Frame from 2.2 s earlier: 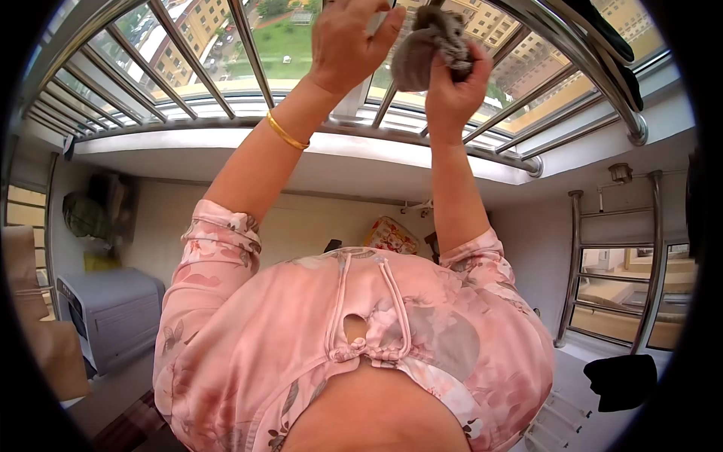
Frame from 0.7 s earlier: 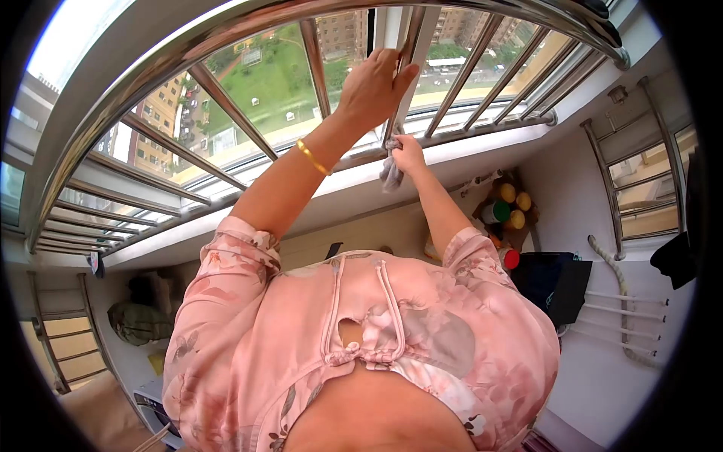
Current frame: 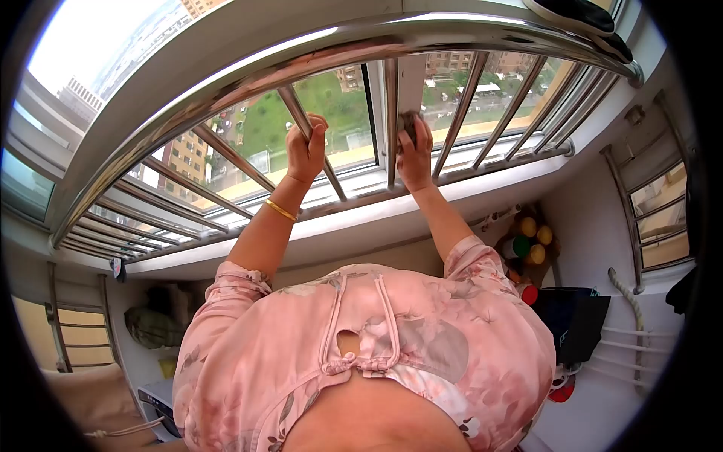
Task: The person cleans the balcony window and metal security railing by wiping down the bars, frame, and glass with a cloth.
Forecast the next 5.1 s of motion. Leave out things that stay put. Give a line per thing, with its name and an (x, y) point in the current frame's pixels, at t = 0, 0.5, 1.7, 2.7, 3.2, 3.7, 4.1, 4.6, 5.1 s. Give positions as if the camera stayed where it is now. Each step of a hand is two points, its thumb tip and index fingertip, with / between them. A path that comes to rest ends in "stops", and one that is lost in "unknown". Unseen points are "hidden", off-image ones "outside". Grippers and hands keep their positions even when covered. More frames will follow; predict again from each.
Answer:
gray cleaning cloth: (408, 125) (418, 61) (422, 81) hidden hidden (412, 129) (402, 132) (420, 121) (375, 204)
left hand: (321, 122)/(323, 128) (315, 126)/(319, 143) (313, 125)/(318, 147) unknown
right hand: (402, 145)/(396, 128) (423, 68)/(437, 44) (426, 72)/(421, 64) unknown

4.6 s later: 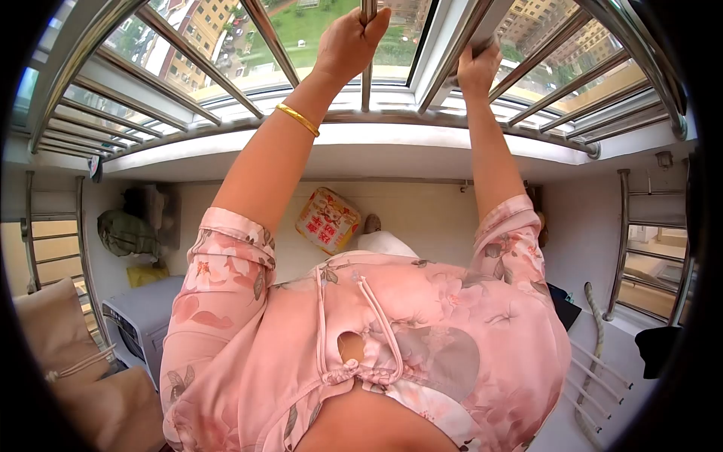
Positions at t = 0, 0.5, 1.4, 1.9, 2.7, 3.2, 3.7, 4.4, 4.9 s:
gray cleaning cloth: (479, 52) (397, 125) (350, 131) (380, 126) (369, 0) (358, 94) (347, 55) (456, 67) (622, 11)
left hand: (389, 9)/(371, 35) (391, 20)/(373, 38) (393, 25)/(374, 39) (395, 25)/(374, 38) outside outside/(272, 2) outside outside outside/(264, 0)
right hand: (459, 39)/(491, 35) (388, 134)/(406, 119) (390, 108)/(377, 96) (366, 128)/(380, 116) outside (355, 91)/(372, 85) (354, 56)/(365, 50) (438, 56)/(454, 58) unknown

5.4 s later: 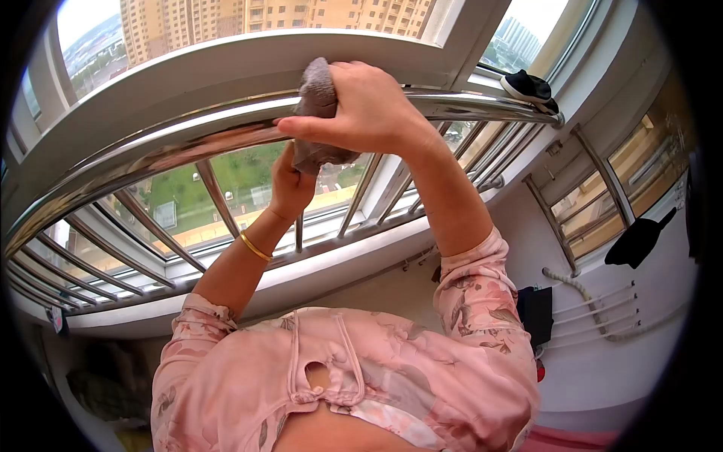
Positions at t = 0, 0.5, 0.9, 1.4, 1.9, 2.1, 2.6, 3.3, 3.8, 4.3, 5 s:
gray cleaning cloth: (317, 116) (491, 117) (324, 130) (424, 110) (349, 119) (478, 123) (411, 121) (319, 167) (344, 160) (364, 187) (265, 157)
left hand: (316, 154)/(308, 156) (307, 153)/(299, 165) (316, 154)/(311, 146) (314, 150)/(299, 163) (315, 150)/(306, 160) (314, 151)/(305, 166) (315, 153)/(300, 165) (313, 177)/(291, 146) (298, 186)/(290, 162) (342, 73)/(318, 72) (296, 116)/(269, 103)
right hand: (293, 129)/(330, 105) (474, 119)/(496, 98) (278, 105)/(314, 100) (417, 101)/(431, 85) (319, 154)/(340, 111) (469, 111)/(480, 106) (344, 145)/(396, 113) (347, 124)/(324, 109) (356, 113)/(334, 94) (408, 171)/(395, 144) (279, 151)/(305, 101)

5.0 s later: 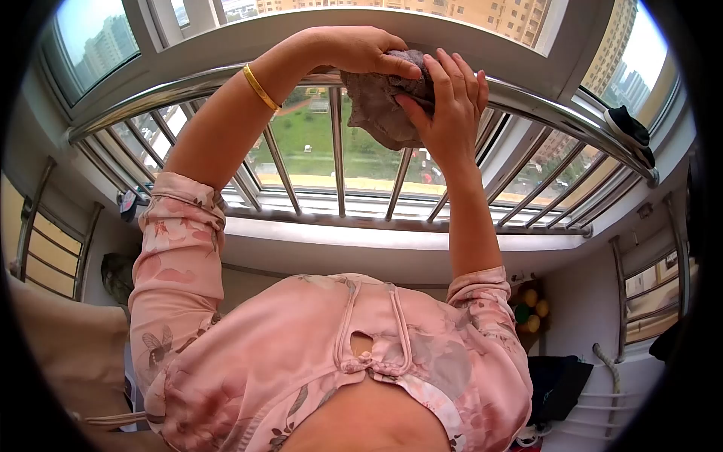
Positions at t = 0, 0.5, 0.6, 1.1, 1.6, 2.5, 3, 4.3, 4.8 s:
gray cleaning cloth: (389, 99) (403, 111) (409, 115) (356, 81) (148, 108) (192, 121) (205, 143) (229, 100) (265, 96)
left hand: (419, 73)/(399, 65) (405, 95)/(418, 37) (402, 104)/(416, 34) (325, 89)/(329, 53) (142, 111)/(137, 88) (204, 102)/(200, 96) (186, 133)/(205, 121) (209, 89)/(225, 71) (228, 77)/(266, 59)
right hand: (401, 97)/(428, 61) (395, 88)/(406, 56) (396, 89)/(401, 65) (436, 66)/(445, 47) (426, 62)/(439, 48) (440, 63)/(448, 51) (439, 61)/(450, 57) (434, 56)/(445, 57) (432, 58)/(447, 59)

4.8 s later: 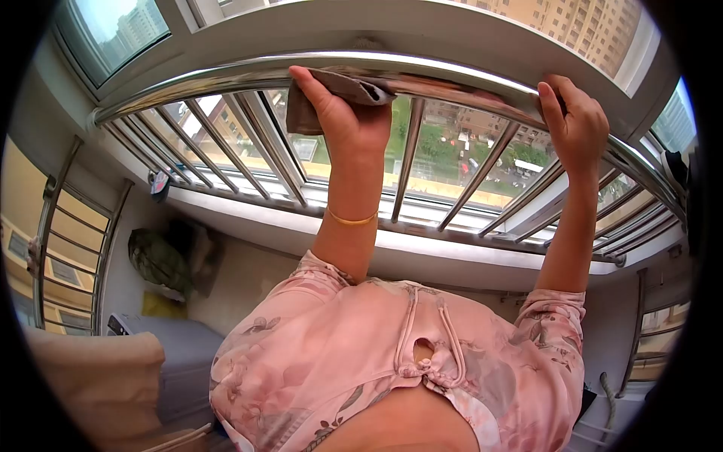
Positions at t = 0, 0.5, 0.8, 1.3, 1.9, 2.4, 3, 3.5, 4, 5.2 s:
gray cleaning cloth: (337, 97) (395, 160) (445, 148) (485, 117) (517, 186) (557, 156) (640, 186) (642, 185) (647, 201) (497, 210)
left hand: (291, 71)/(337, 50) (455, 178)/(446, 173) (371, 139)/(443, 88) (456, 94)/(493, 60) (549, 197)/(545, 179) (569, 126)/(585, 147) (652, 137)/(652, 177) (667, 199)/(648, 210) (663, 199)/(656, 202) (519, 213)/(510, 213)
right hand: (540, 88)/(549, 88) (543, 86)/(554, 88) (547, 90)/(555, 91) (549, 86)/(561, 93) (626, 124)/(589, 92) (552, 199)/(583, 159) (644, 211)/(652, 180) (658, 232)/(658, 210) (633, 284)/(633, 265) (522, 247)/(523, 239)

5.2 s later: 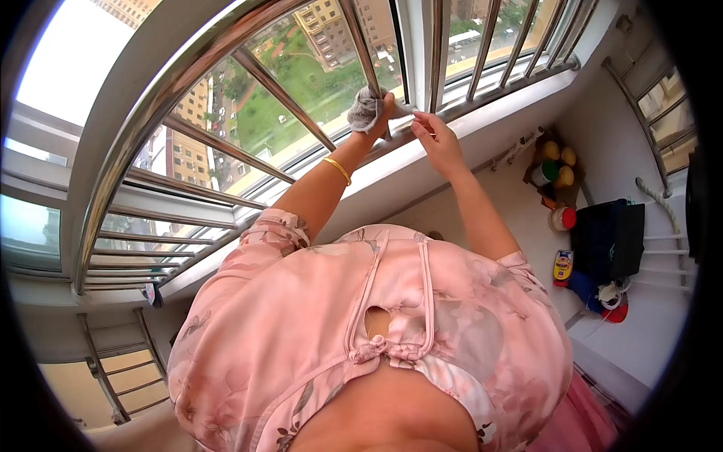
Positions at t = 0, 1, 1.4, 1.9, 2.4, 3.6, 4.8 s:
gray cleaning cloth: (368, 110) outside (421, 114) (483, 112) (463, 131) (406, 117) (360, 162)
left hand: (392, 94)/(386, 101) (367, 28)/(347, 30) (370, 31)/(354, 36) (362, 31)/(356, 34) (361, 30)/(358, 35) (366, 31)/(354, 34) (306, 124)/(297, 106)
right hand: (413, 125)/(415, 115) outside (431, 114)/(436, 102) (494, 103)/(481, 94) (475, 122)/(467, 118) (404, 132)/(407, 122) (357, 146)/(361, 141)

